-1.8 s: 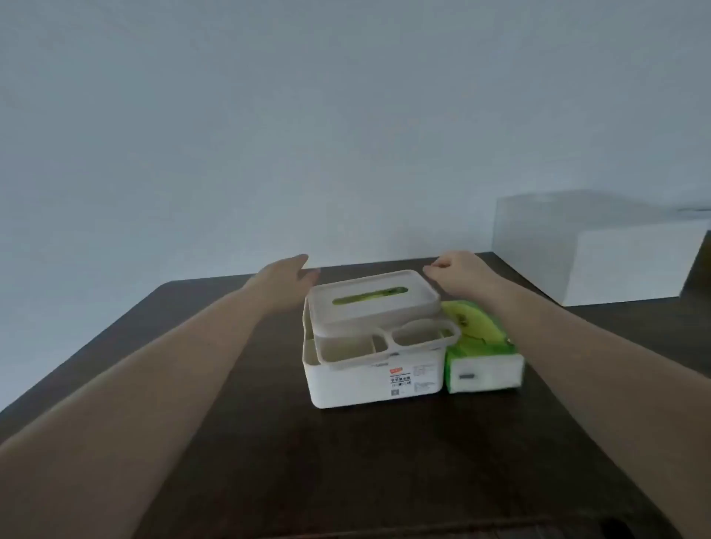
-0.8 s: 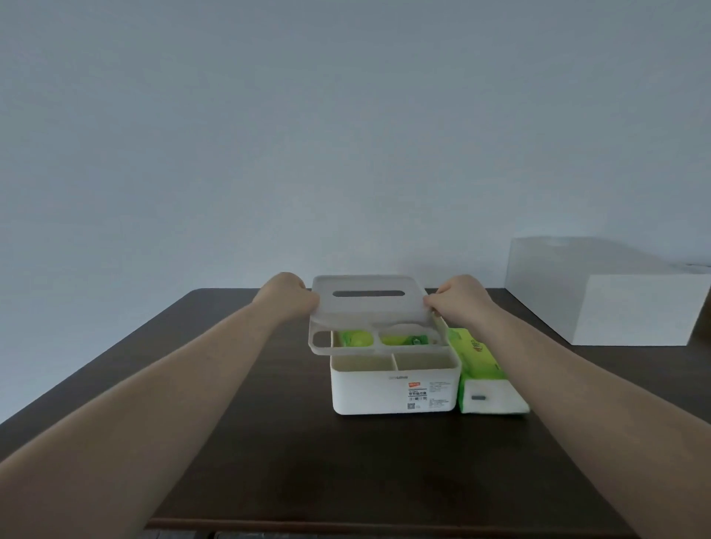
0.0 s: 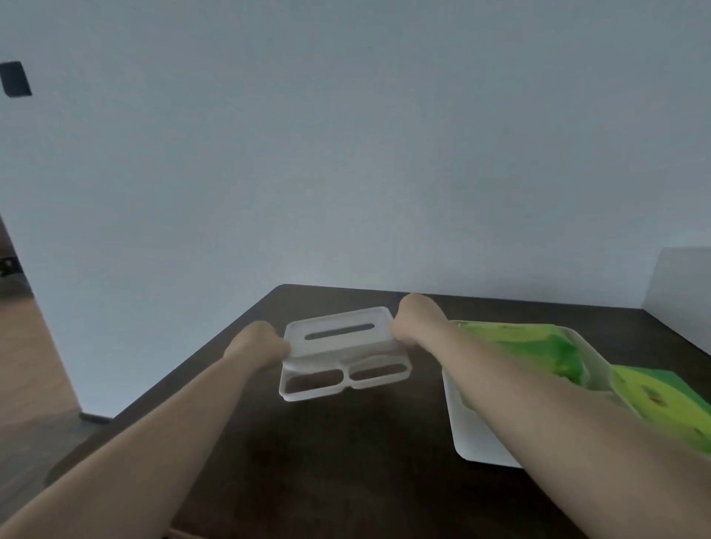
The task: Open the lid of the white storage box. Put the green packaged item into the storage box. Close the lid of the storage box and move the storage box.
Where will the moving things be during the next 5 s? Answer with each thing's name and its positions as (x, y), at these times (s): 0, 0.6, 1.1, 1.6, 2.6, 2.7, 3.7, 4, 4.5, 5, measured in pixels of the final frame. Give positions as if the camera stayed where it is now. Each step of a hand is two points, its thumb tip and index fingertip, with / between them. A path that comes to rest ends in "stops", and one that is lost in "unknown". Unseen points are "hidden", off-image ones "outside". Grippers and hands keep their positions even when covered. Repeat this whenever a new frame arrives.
white slotted box lid: (343, 351) (345, 367) (363, 364) (363, 364) (363, 364) (363, 364) (363, 364) (363, 364) (363, 364) (333, 370)
flat green tissue pack: (522, 351) (522, 351) (522, 351) (527, 354) (458, 311) (461, 313) (454, 314) stops
thick green tissue pack: (664, 403) (664, 403) (664, 403) (664, 403) (649, 385) (634, 343) (523, 359) (519, 359) (523, 346) (523, 346)
left hand: (273, 350)/(270, 351) (285, 358)/(281, 357) (391, 320)/(383, 323) (521, 343)/(511, 337) (431, 302)/(437, 301) (431, 313)/(437, 311) (389, 328)/(388, 325) (364, 333)/(364, 330) (297, 346)/(278, 348) (298, 351)/(296, 359)
right hand: (406, 326)/(409, 332) (403, 343)/(404, 355) (519, 294)/(514, 305) (647, 364)/(637, 343) (607, 362)/(618, 319) (598, 334)/(608, 282) (516, 374)/(458, 321) (472, 346)/(449, 321) (382, 343)/(381, 337) (375, 355)/(375, 355)

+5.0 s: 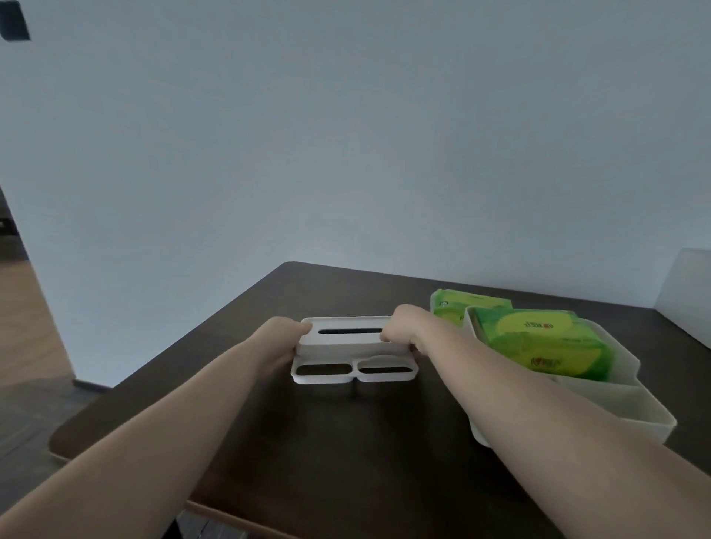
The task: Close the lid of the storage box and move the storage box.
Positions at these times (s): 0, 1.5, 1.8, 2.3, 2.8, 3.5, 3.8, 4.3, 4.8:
white slotted box lid: (353, 348) (609, 363) (601, 361) (592, 362) (571, 359) (598, 364) (595, 369) (603, 372) (631, 364)
white storage box: (594, 400) (594, 400) (594, 400) (594, 400) (594, 400) (586, 431) (582, 434) (584, 432) (604, 421)
thick green tissue pack: (544, 342) (544, 342) (544, 342) (544, 342) (544, 342) (544, 342) (544, 342) (551, 337) (568, 329)
left hand: (311, 329)/(307, 336) (471, 311)/(479, 318) (472, 308)/(471, 311) (467, 319)/(479, 330) (472, 312)/(484, 303) (498, 328)/(464, 324) (508, 335)/(466, 325) (484, 380)/(476, 385) (481, 359)/(489, 374)
right hand: (391, 337)/(389, 337) (618, 340)/(634, 352) (613, 337)/(630, 352) (615, 343)/(607, 351) (609, 340)/(592, 344) (610, 347)/(618, 332) (601, 356)/(607, 342) (642, 409)/(627, 394) (654, 406)/(649, 406)

